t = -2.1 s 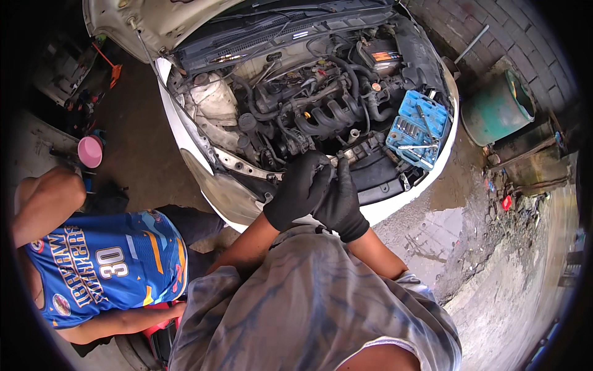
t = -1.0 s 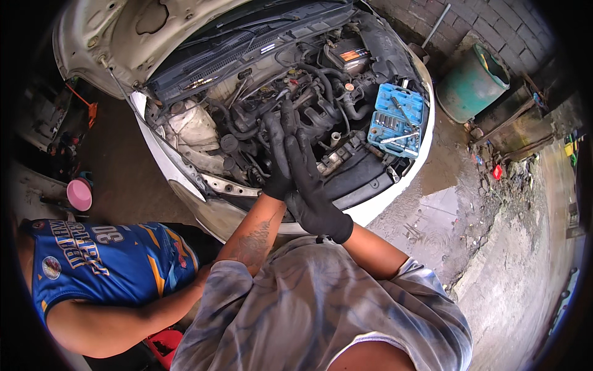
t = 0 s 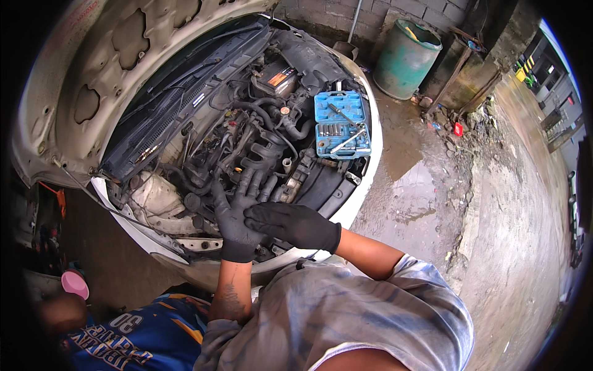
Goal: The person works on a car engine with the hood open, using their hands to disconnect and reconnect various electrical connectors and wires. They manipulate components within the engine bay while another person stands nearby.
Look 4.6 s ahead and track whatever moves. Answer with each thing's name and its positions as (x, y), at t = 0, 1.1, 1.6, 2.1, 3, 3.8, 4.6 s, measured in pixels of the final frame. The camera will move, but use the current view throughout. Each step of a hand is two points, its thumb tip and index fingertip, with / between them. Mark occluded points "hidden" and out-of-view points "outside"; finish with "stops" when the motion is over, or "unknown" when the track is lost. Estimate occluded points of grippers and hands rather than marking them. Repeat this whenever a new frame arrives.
left hand: (209, 184)/(250, 166) (279, 216)/(262, 188) (256, 217)/(253, 205) (256, 222)/(252, 213) (218, 153)/(213, 151) (219, 153)/(219, 155) (206, 149)/(205, 148)
right hand: (274, 236)/(245, 221) (426, 124)/(433, 103) (458, 85)/(480, 80) (337, 196)/(338, 181) (315, 207)/(318, 191) stops

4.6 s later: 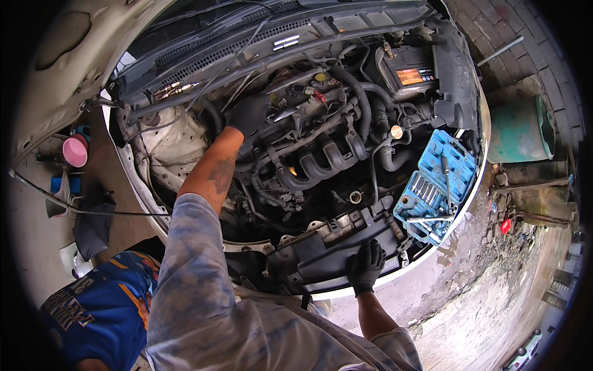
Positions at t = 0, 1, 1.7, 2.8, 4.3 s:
ignition coil connector with wires: hidden (299, 113) hidden hidden (268, 114)
left hand: (268, 106)/(268, 104) (280, 121)/(276, 116) (271, 104)/(273, 109) (274, 127)/(270, 121) (268, 118)/(271, 114)

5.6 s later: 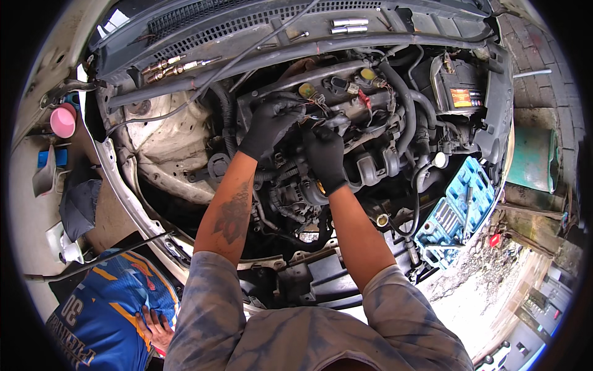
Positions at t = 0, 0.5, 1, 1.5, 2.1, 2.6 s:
ignition coil connector with wires: (302, 110) (295, 105) (297, 104) (295, 105) (299, 102) (278, 113)
left hand: (297, 113)/(299, 102) (293, 105)/(295, 100) (295, 105)/(296, 101) (295, 103)/(295, 99) (296, 103)/(295, 99) (277, 194)/(268, 177)
right hand: (304, 132)/(302, 137) (332, 127)/(343, 107) (327, 130)/(334, 127) (312, 129)/(308, 114) (356, 212)/(364, 189) (343, 284)/(353, 263)

